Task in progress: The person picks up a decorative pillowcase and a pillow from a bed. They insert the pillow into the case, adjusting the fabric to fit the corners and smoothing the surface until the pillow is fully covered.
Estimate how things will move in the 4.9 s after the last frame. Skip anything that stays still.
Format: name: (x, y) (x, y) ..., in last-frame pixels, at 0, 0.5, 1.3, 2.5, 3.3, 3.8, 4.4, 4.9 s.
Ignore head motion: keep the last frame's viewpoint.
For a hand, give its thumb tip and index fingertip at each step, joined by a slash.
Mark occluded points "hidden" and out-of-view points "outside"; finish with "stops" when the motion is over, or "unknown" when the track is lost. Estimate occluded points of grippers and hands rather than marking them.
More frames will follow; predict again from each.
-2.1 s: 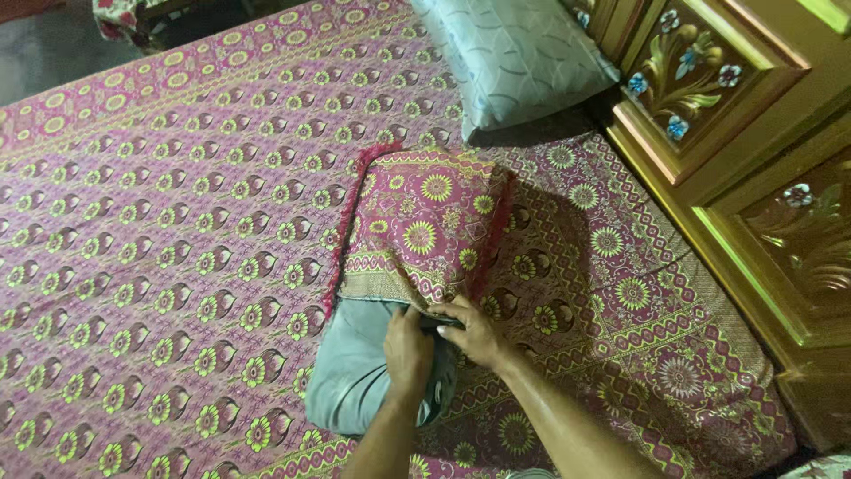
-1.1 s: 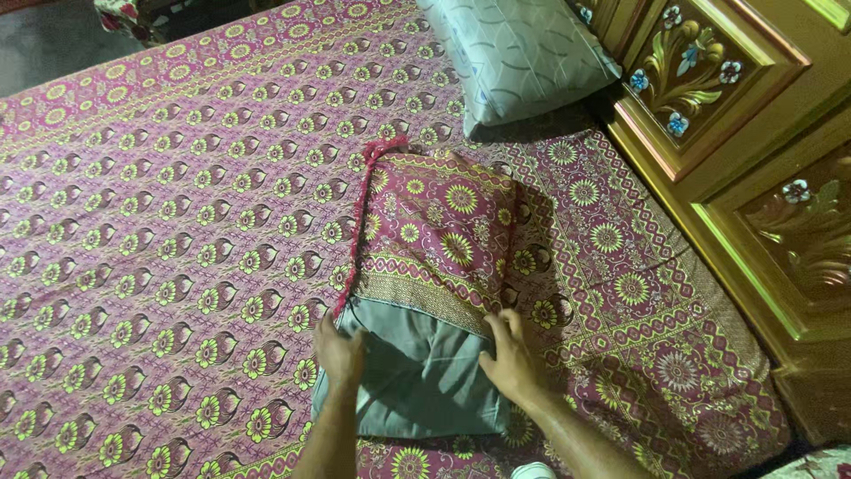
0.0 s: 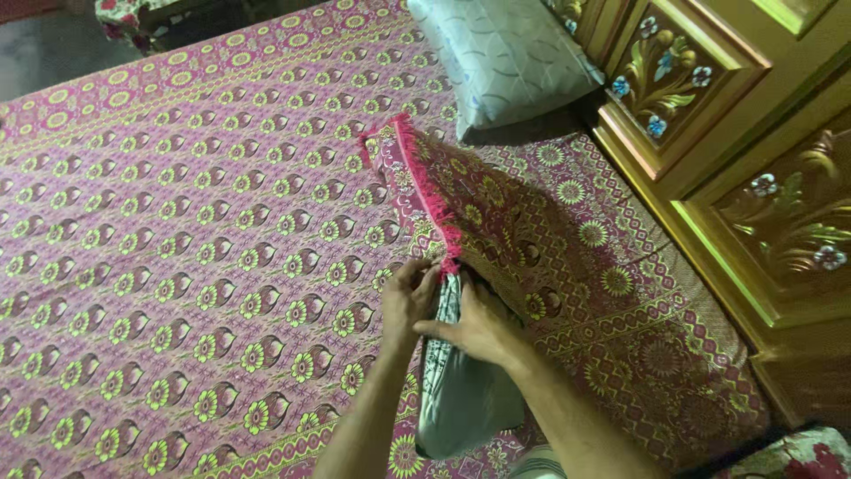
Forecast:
pink floral pillowcase with fringe: (452, 206) (449, 189) (423, 225) (404, 217) (400, 148) (413, 212) (409, 219) (412, 228)
grey-green pillow with dark printed side: (465, 373) (468, 372) (474, 327) (466, 340) (483, 269) (482, 317) (490, 324) (496, 319)
left hand: (432, 272)/(426, 264) (473, 276)/(457, 252) (404, 345)/(396, 325) (450, 248)/(450, 241) (390, 278)/(398, 278) (399, 340)/(386, 328) (390, 320)/(394, 312) (400, 328)/(396, 327)
right hand: (420, 324)/(453, 260) (475, 278)/(468, 268) (464, 322)/(456, 300) (492, 307)/(485, 270) (433, 262)/(421, 229) (442, 324)/(439, 289) (474, 361)/(430, 323) (450, 351)/(451, 349)

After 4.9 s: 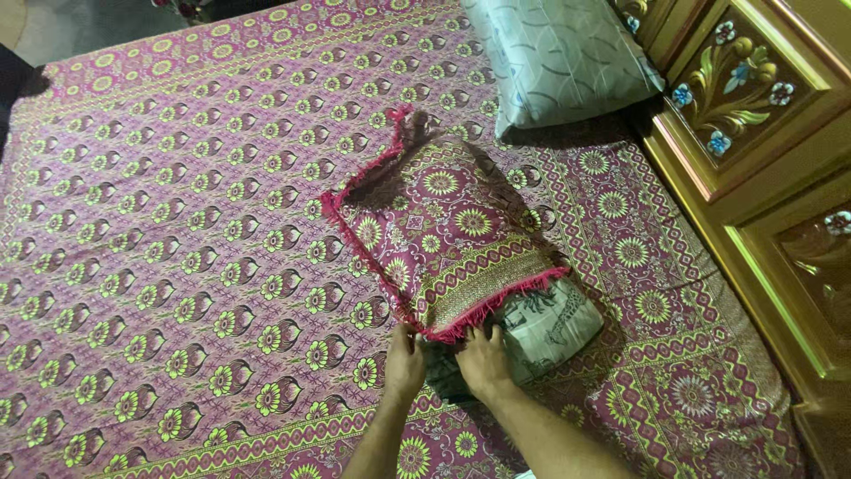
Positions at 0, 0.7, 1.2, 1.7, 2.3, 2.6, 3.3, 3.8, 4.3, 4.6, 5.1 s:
pink floral pillowcase with fringe: (441, 229) (448, 230) (443, 230) (445, 230) (443, 231) (443, 221) (431, 216) (426, 230) (430, 223) (416, 214) (424, 211)
grey-green pillow with dark printed side: (521, 335) (532, 325) (530, 327) (525, 334) (525, 331) (520, 324) (518, 311) (499, 329) (505, 316) (499, 312) (504, 309)
left hand: (419, 333)/(415, 331) (420, 337)/(418, 331) (415, 354)/(421, 338) (426, 360)/(425, 340) (420, 357)/(413, 337) (410, 323)/(417, 318) (415, 341)/(411, 337) (460, 339)/(454, 311) (465, 318)/(453, 294) (485, 243)/(484, 232) (508, 257)/(510, 251)
right hand: (468, 362)/(469, 359) (472, 362)/(473, 351) (472, 355)/(470, 344) (468, 365)/(474, 322) (483, 393)/(453, 346) (475, 331)/(455, 318) (455, 333)/(465, 317) (545, 333)/(579, 344) (526, 324)/(530, 308) (519, 323)/(511, 300) (502, 287)/(518, 261)

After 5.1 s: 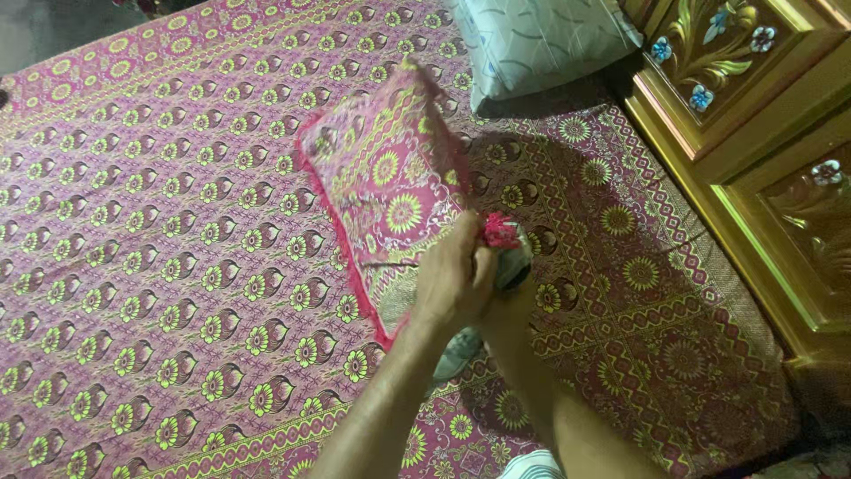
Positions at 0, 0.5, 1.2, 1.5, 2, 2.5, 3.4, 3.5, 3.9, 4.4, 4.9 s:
pink floral pillowcase with fringe: (388, 200) (422, 204) (462, 220) (471, 228) (478, 215) (485, 206) (466, 199) (473, 200) (466, 211) (457, 219) (447, 219)
grey-green pillow with dark printed side: (479, 299) (380, 338) (474, 351) (487, 358) (520, 339) (519, 307) (545, 303) (555, 290) (544, 310) (531, 318) (531, 298)
left hand: (478, 245)/(480, 237) (489, 266)/(488, 257) (416, 330)/(392, 318) (418, 354)/(386, 324) (413, 302)/(420, 300) (445, 299)/(432, 278) (443, 302)/(450, 323) (442, 319)/(457, 325) (423, 322)/(424, 323) (489, 347)/(486, 326) (556, 354)/(539, 305)
right hand: (477, 275)/(493, 247) (459, 277)/(448, 270) (573, 319)/(566, 320) (566, 340)/(566, 342) (453, 388)/(451, 316) (481, 307)/(485, 275) (475, 278)/(470, 253) (475, 267)/(473, 247) (468, 325)/(473, 319) (569, 302)/(583, 267) (572, 256)/(565, 253)

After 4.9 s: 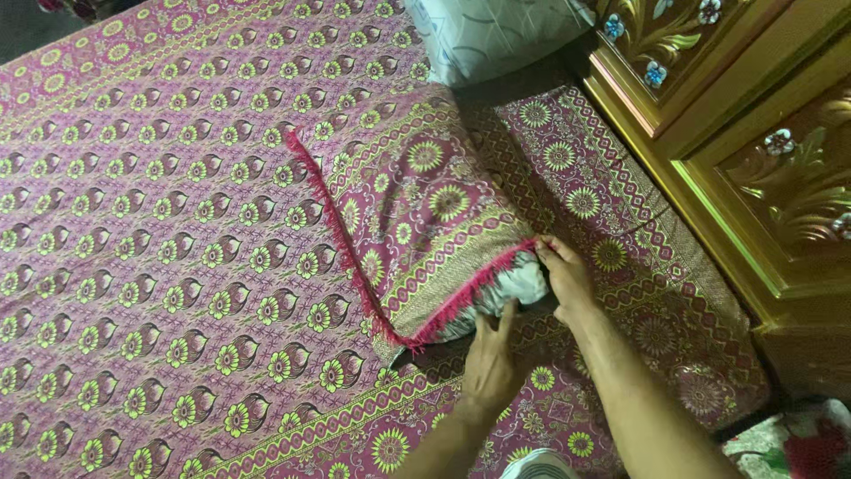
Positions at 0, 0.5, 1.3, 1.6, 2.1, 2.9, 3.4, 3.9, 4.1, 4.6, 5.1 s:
pink floral pillowcase with fringe: (410, 220) (404, 214) (431, 212) (429, 221) (419, 244) (423, 278) (427, 297) (434, 287) (437, 275) (439, 269) (440, 249)
grey-green pillow with dark printed side: (503, 293) (457, 334) hidden hidden hidden hidden hidden hidden hidden hidden hidden
left hand: (530, 348)/(510, 300) (512, 286)/(510, 282) (496, 340)/(501, 341) (400, 276)/(360, 288) (488, 329)/(493, 335) (312, 354)/(309, 368) (433, 406)/(448, 441) (359, 323)/(323, 287) (373, 329)/(328, 295) (375, 287)/(354, 279) (405, 288)/(374, 258)
right hand: (541, 245)/(533, 243) (513, 274)/(520, 285) (560, 303)/(572, 296) (487, 248)/(522, 199) (501, 220)/(476, 179) (410, 378)/(392, 336) (410, 344)/(413, 290) (411, 307)/(431, 256) (422, 308)/(451, 259) (412, 203)/(436, 180) (427, 219)/(456, 187)

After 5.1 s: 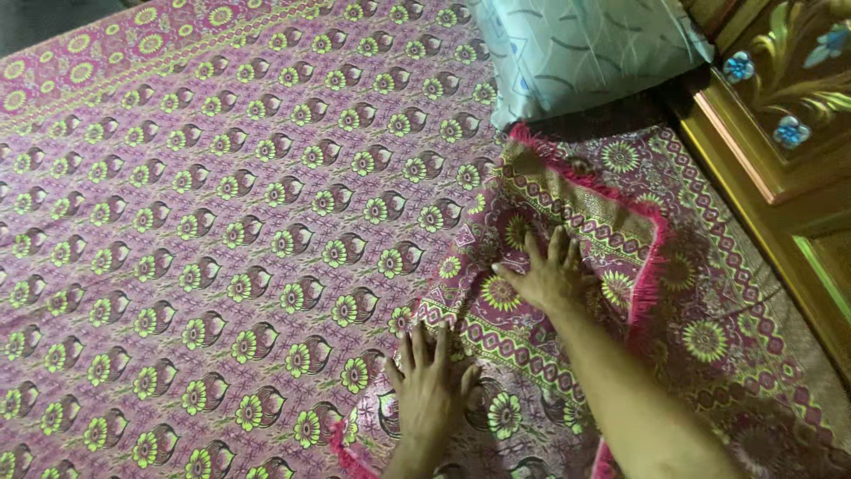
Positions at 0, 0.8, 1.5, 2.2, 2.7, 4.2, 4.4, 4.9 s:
pink floral pillowcase with fringe: (516, 313) (540, 341) (545, 365) (516, 352) (509, 385) (498, 378) (509, 375) (517, 347)
left hand: (478, 366)/(440, 322) (449, 291)/(421, 281) (489, 247)/(479, 248) (443, 240)/(432, 244) (429, 289)/(412, 285) (443, 254)/(420, 229) (429, 249)/(419, 242) (446, 295)/(412, 268)
right hand: (497, 268)/(531, 230) (552, 264)/(549, 253) (582, 306)/(586, 284) (615, 270)/(623, 288) (616, 293)/(663, 279) (564, 286)/(603, 261) (579, 279)/(604, 258) (594, 220)/(656, 191)

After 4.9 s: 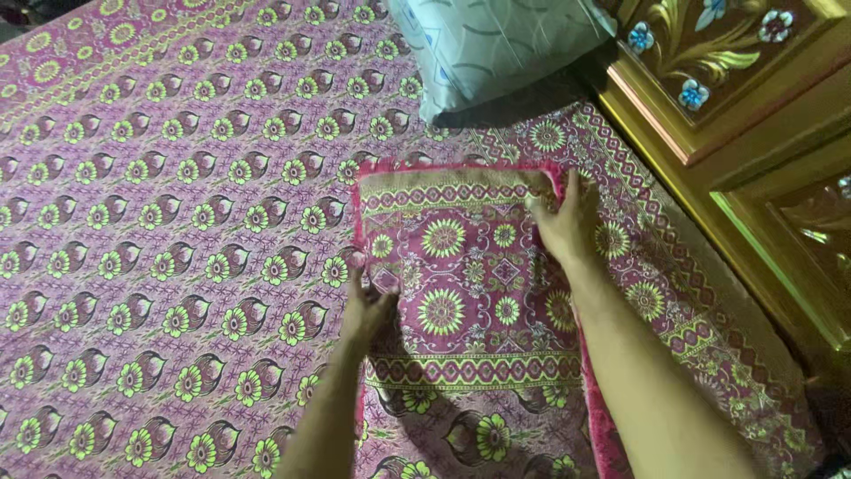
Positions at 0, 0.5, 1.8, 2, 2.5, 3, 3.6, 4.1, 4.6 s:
pink floral pillowcase with fringe: (468, 333) (474, 334) (620, 323) (694, 285) (687, 286) (732, 310) (703, 326) stops
left hand: (395, 292)/(360, 270) (393, 310)/(337, 310) (556, 363)/(477, 329) (648, 354)/(559, 312) (625, 387)/(601, 333) (636, 450)/(587, 368) outside outside outside
right hand: (527, 198)/(580, 162) (547, 263)/(552, 258) (689, 295)/(714, 254) (813, 254)/outside (658, 369)/(683, 306) (667, 384)/(721, 322) outside outside outside

